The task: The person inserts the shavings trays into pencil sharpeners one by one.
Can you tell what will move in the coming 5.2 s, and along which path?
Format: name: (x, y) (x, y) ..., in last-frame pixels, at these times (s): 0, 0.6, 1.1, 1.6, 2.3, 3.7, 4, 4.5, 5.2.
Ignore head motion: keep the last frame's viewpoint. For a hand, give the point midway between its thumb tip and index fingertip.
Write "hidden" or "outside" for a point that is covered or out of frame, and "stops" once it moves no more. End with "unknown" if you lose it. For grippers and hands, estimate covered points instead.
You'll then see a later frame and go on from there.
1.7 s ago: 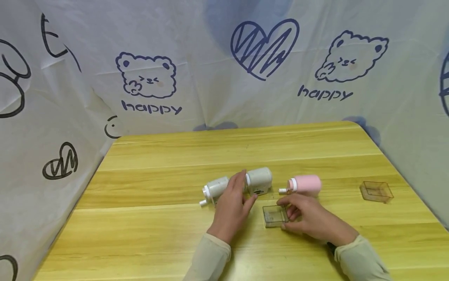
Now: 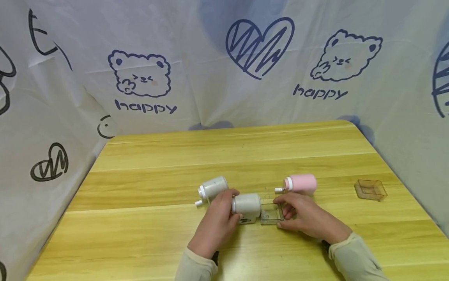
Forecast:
gray pencil sharpener: (246, 207) (249, 205) (249, 206) (249, 205) (249, 205) (250, 205) (251, 204) (254, 195) (256, 184)
clear gray shavings tray: (272, 214) (268, 212) (267, 209) (265, 209) (264, 210) (261, 212) hidden hidden hidden
left hand: (237, 200) (241, 198) (240, 199) (241, 199) (241, 199) (242, 199) (241, 197) (245, 189) (247, 178)
right hand: (271, 209) (269, 208) (267, 204) (263, 204) (258, 205) (251, 204) (250, 202) (278, 190) (362, 162)

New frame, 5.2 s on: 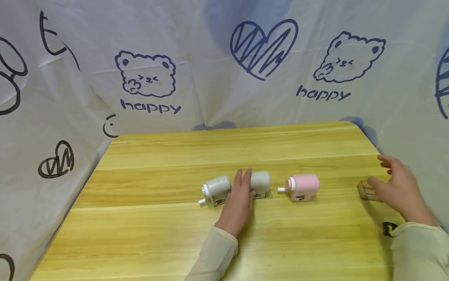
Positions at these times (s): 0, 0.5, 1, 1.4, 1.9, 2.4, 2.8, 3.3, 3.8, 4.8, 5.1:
pink pencil sharpener: (303, 187) (303, 187) (303, 187) (303, 187) (303, 187) (303, 187) (303, 187) (303, 187) (304, 187) (296, 203) (287, 205)
clear pink shavings tray: (370, 190) (371, 189) (365, 189) (350, 197) (332, 212) (321, 217) stops
left hand: (249, 177) (250, 187) (252, 198) (252, 199) (255, 200) (261, 200) (269, 195) (289, 190) (294, 185) (284, 198) (275, 200)
right hand: (364, 163) (361, 180) (357, 187) (344, 194) (329, 208) (320, 214) (317, 215) stops

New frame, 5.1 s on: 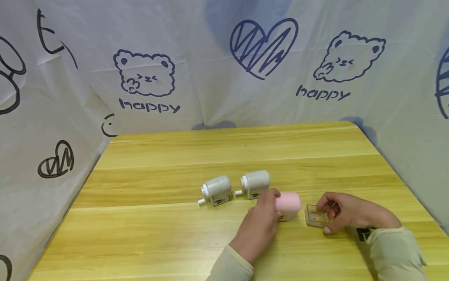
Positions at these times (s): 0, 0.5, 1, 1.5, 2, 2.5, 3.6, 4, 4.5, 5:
clear pink shavings tray: (317, 216) (315, 214) (311, 213) (306, 211) (300, 210) (298, 208) (296, 207) (294, 210) (294, 212) (292, 214)
right hand: (315, 213) (312, 212) (309, 209) (304, 208) (299, 208) (297, 205) (295, 203) (292, 206) (288, 207) (285, 206)

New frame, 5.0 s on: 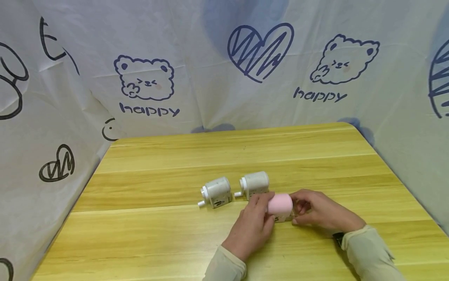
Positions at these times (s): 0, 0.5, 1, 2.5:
right hand: (284, 207) (284, 207) (283, 207) (275, 204)

